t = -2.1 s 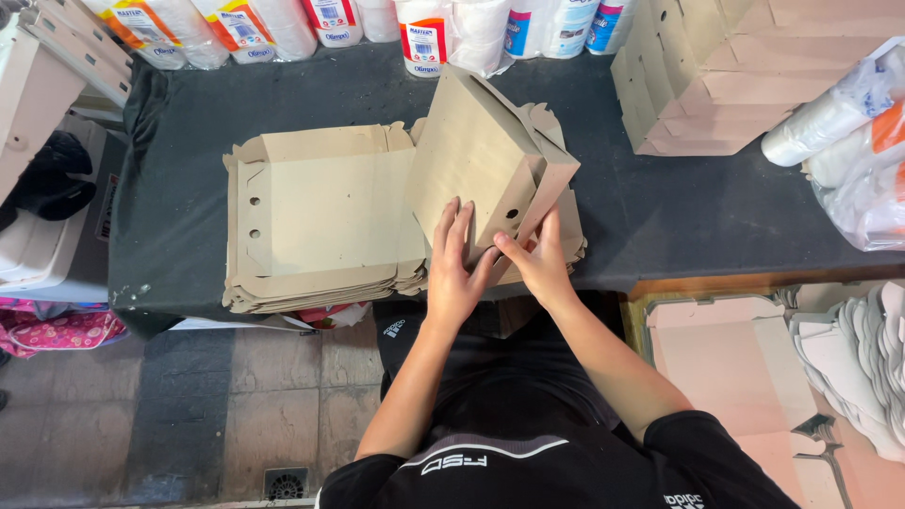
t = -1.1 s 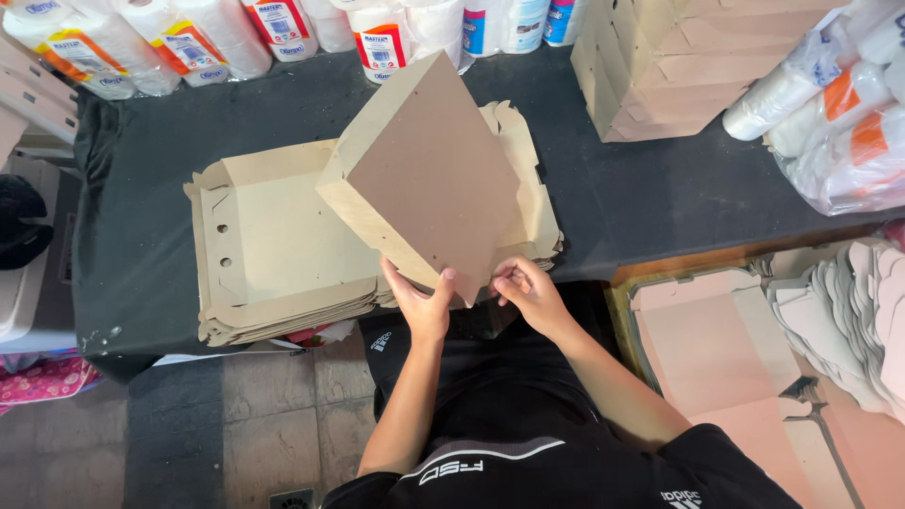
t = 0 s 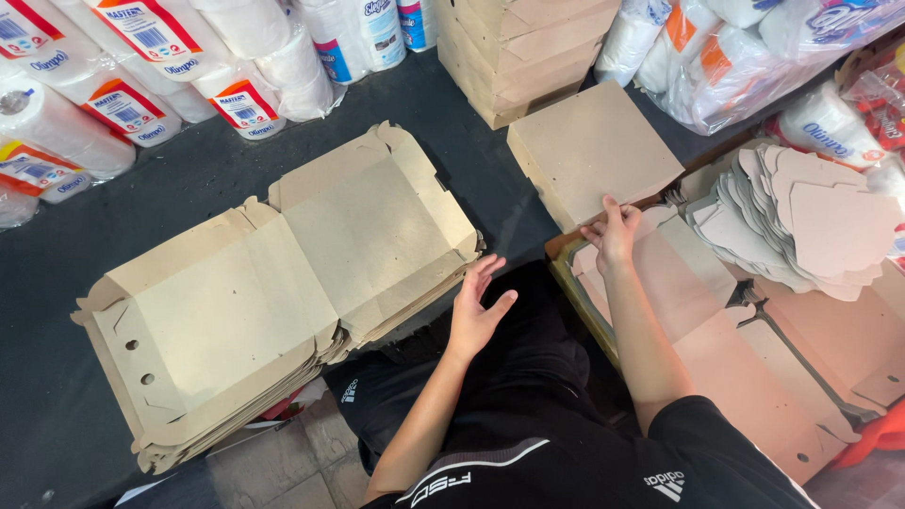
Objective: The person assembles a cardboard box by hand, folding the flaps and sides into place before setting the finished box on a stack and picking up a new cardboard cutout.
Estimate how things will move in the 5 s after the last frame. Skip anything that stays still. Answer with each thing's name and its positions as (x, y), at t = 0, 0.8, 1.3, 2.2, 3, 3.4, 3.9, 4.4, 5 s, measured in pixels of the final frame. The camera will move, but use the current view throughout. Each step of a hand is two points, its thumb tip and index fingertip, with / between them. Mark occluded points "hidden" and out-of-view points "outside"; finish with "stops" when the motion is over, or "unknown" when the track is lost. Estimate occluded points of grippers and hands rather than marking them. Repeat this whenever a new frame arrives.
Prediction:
brown cardboard pizza box: (594, 153) (583, 143) (574, 142) stops
left hand: (518, 295)/(496, 257) (470, 280)/(463, 265) (415, 275)/(417, 260) (384, 271)/(386, 266) (395, 270)/(397, 266) (397, 269)/(399, 265) (405, 281)/(404, 278) (414, 313)/(414, 312) (418, 317)/(417, 316)
right hand: (606, 195)/(617, 207) (601, 186)/(609, 190) (512, 228)/(512, 212) (427, 228)/(428, 225) (429, 253)/(426, 226) (429, 253)/(426, 226) (426, 222)/(430, 199) (403, 165)/(411, 146) (438, 143)/(438, 138)

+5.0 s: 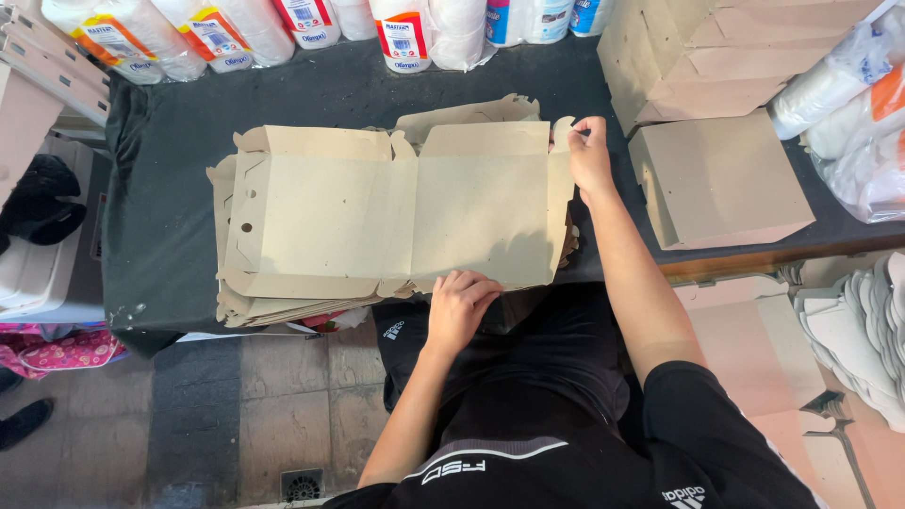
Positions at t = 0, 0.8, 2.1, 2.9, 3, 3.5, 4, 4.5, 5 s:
brown cardboard pizza box: (399, 215) (400, 217) (424, 196) (449, 182) (451, 179) (440, 179) stops
left hand: (497, 292)/(497, 291) (497, 289)/(498, 288) (522, 214)/(522, 209) (510, 245)/(501, 213) (489, 256)/(477, 220) (421, 260)/(420, 254) (423, 245)/(426, 239) (431, 244)/(433, 238) (435, 242)/(439, 237)
right hand: (577, 134)/(578, 129) (542, 137)/(539, 140) (522, 222)/(520, 197) (507, 225)/(530, 192) (507, 224)/(532, 191) (479, 226)/(501, 189) (458, 218)/(464, 204) (450, 228)/(468, 202) (444, 237)/(465, 208)

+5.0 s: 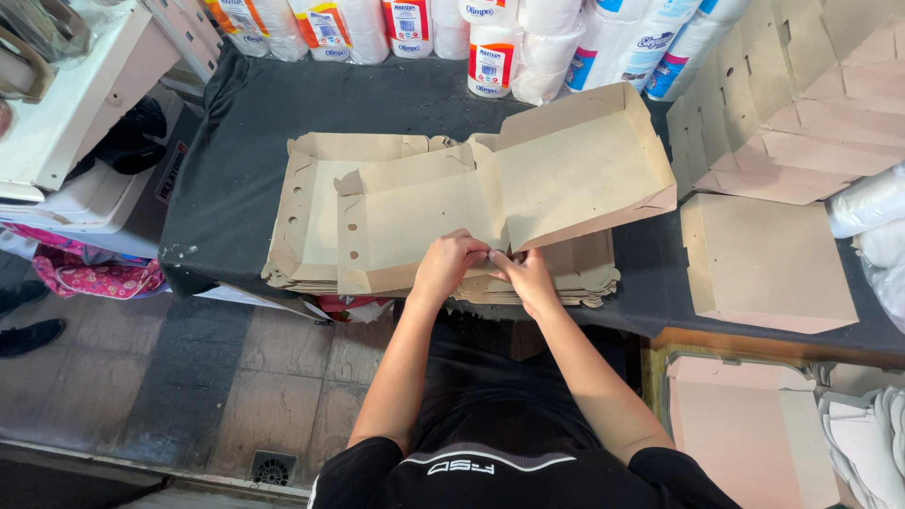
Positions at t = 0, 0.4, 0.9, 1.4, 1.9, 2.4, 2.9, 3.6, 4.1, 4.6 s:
brown cardboard pizza box: (495, 201) (498, 203) (492, 199) (501, 197) (534, 197) (538, 195) (539, 195) (539, 195) (546, 193) (549, 194)
left hand: (484, 255)/(489, 252) (480, 255)/(479, 244) (406, 244)/(340, 228) (438, 238)/(399, 203) (483, 232)/(482, 200) (503, 228)/(483, 198) (498, 222)/(477, 187) (490, 224)/(484, 184) (490, 227)/(484, 187) (491, 231)/(485, 191)
right hand: (491, 253)/(515, 232) (504, 244)/(525, 230) (524, 251)/(527, 247) (521, 257)/(508, 276) (525, 256)/(522, 239) (514, 248)/(527, 235) (509, 253)/(518, 250) (508, 256)/(517, 242) (517, 243)/(516, 228) (514, 243)/(513, 229)

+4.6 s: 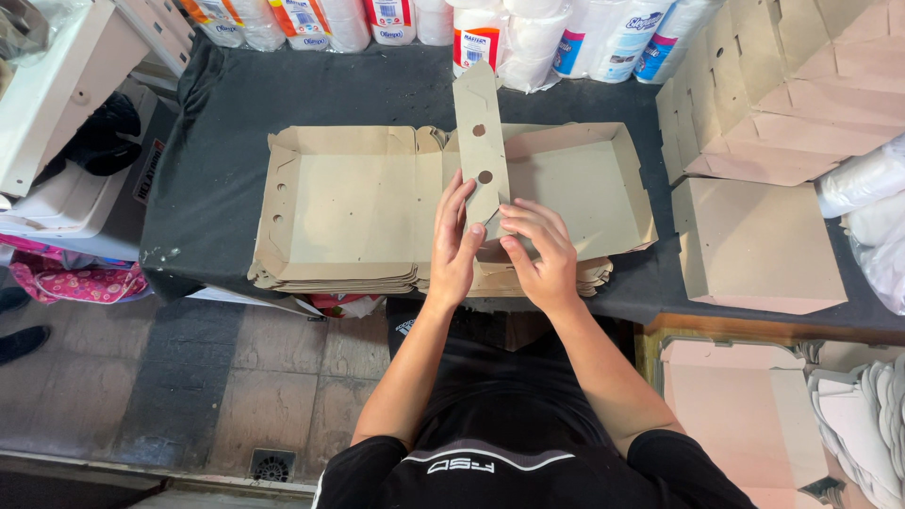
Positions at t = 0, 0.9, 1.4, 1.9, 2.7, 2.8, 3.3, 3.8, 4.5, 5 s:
brown cardboard pizza box: (537, 184) (535, 193) (549, 199) (554, 199) (546, 200) (547, 199) (548, 198) (548, 198) (545, 198) (568, 191)
left hand: (479, 224)/(472, 182) (501, 288)/(474, 227) (516, 317)/(499, 253) (524, 316)/(505, 253) (518, 302)/(494, 238) (518, 302)/(494, 238) (521, 300)/(497, 236) (512, 303)/(489, 236) (512, 300)/(486, 233) (497, 272)/(456, 242)
right hand: (503, 235)/(501, 221) (537, 115)/(528, 89) (535, 72)/(519, 69) (542, 86)/(527, 69) (530, 125)/(534, 107) (531, 127)/(533, 106) (529, 132)/(526, 106) (523, 136)/(524, 107) (514, 133)/(520, 98) (500, 158)/(500, 124)

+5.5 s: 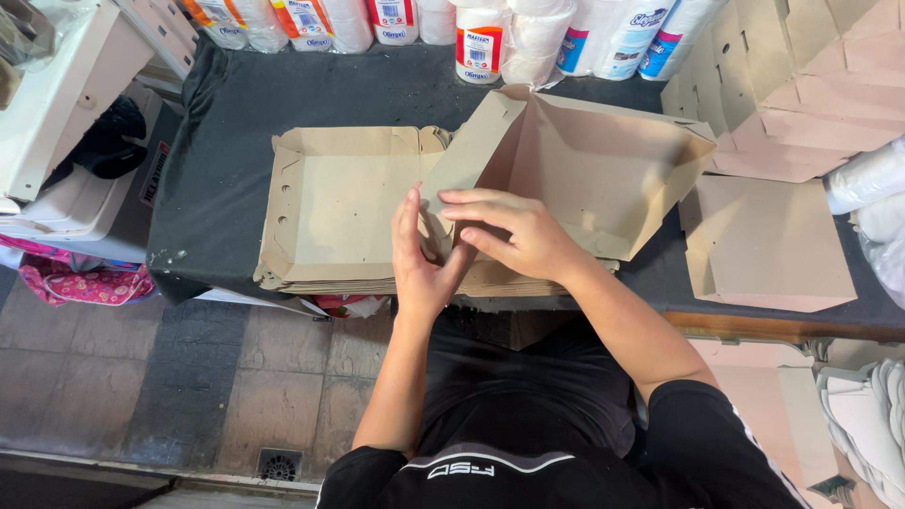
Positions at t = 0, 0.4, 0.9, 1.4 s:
brown cardboard pizza box: (559, 181) (547, 197) (537, 201) (551, 200)
left hand: (467, 236)/(413, 191) (433, 264)/(420, 228) (422, 276)/(408, 241) (472, 277)/(453, 248)
right hand: (464, 227)/(444, 208) (562, 98)/(543, 100) (522, 127)/(508, 130) (516, 127)/(499, 117)

